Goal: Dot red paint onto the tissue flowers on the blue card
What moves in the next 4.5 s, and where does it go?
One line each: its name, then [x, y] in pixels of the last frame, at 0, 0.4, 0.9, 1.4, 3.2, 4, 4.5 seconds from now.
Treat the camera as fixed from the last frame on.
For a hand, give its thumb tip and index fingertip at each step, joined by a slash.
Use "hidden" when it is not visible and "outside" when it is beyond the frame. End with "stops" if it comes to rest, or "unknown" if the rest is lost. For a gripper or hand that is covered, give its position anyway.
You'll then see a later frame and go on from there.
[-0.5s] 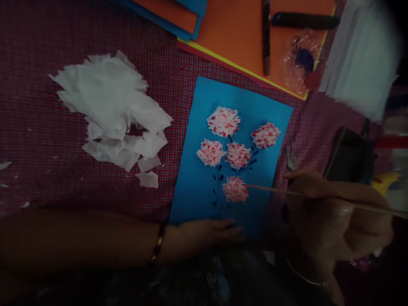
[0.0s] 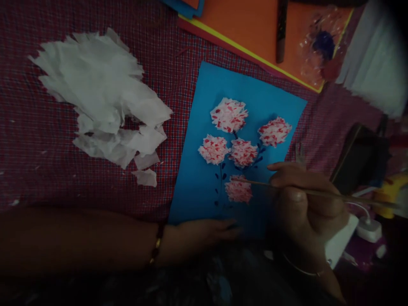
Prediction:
flat wooden craft stick: hidden hidden [358, 211] [309, 203] outside [288, 200] [278, 209]
left hand: [219, 238]/[242, 242] [226, 239]/[242, 246] [232, 287]/[250, 275] [197, 256]/[198, 238] [196, 250]/[212, 232] [201, 232]/[196, 230] [200, 230]/[196, 229]

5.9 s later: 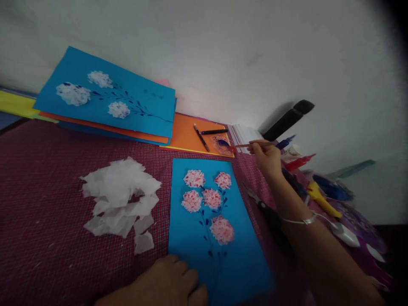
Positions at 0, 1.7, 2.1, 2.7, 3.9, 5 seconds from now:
flat wooden craft stick: [252, 144] [248, 148] [247, 162] [243, 202] [238, 212] hidden

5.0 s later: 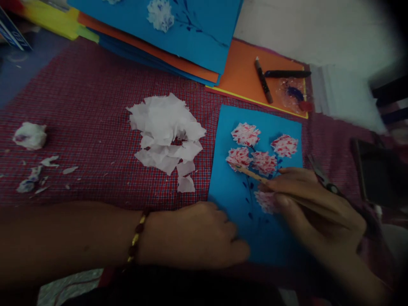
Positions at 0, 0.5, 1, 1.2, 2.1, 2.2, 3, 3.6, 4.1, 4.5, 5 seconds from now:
flat wooden craft stick: hidden [299, 200] [297, 203] [281, 194] [304, 191] [315, 182] [311, 176] [320, 173] [319, 168] [319, 169] [306, 168]

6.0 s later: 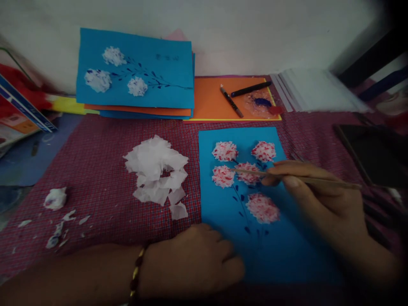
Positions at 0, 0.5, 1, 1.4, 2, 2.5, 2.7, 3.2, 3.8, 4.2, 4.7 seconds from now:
flat wooden craft stick: [296, 178] [280, 187] [276, 186] [288, 168] [268, 173] [282, 176] [272, 182] [287, 176] [314, 151] [309, 95] [321, 131]
right hand: [297, 178]/[282, 181] [283, 187]/[271, 182] [279, 188]/[266, 181] [303, 166]/[289, 162] [274, 172]/[261, 171] [289, 176]/[273, 174] [283, 183]/[266, 180] [299, 174]/[278, 177] [336, 146]/[318, 142] [345, 82]/[328, 90] [350, 119]/[325, 120]

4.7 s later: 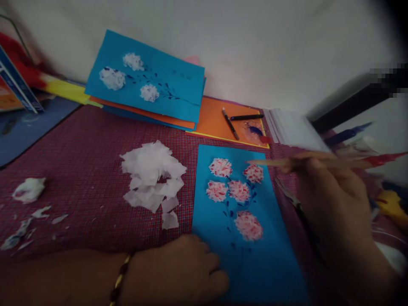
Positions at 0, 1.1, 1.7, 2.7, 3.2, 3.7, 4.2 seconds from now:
flat wooden craft stick: [306, 163] [257, 186] [275, 181] [397, 267] [295, 132] [301, 205] [238, 177]
left hand: [225, 289]/[226, 284] [227, 291]/[225, 286] [230, 294]/[226, 285] outside [177, 277]/[181, 270] [187, 283]/[192, 280] [213, 285]/[212, 291]
right hand: [327, 158]/[310, 155] [266, 185]/[255, 186] [282, 180]/[270, 178] outside [337, 138]/[324, 142] [341, 213]/[315, 206] [268, 178]/[254, 175]

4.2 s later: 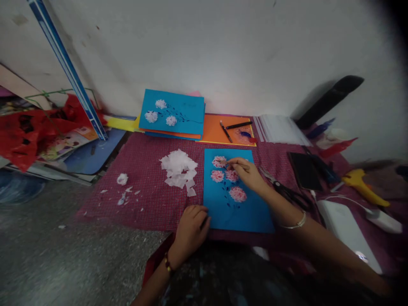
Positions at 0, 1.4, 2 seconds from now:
flat wooden craft stick: [233, 164] [234, 146] [233, 147]
right hand: [249, 163]/[242, 163] [245, 145]/[247, 149] [246, 146]/[248, 149]

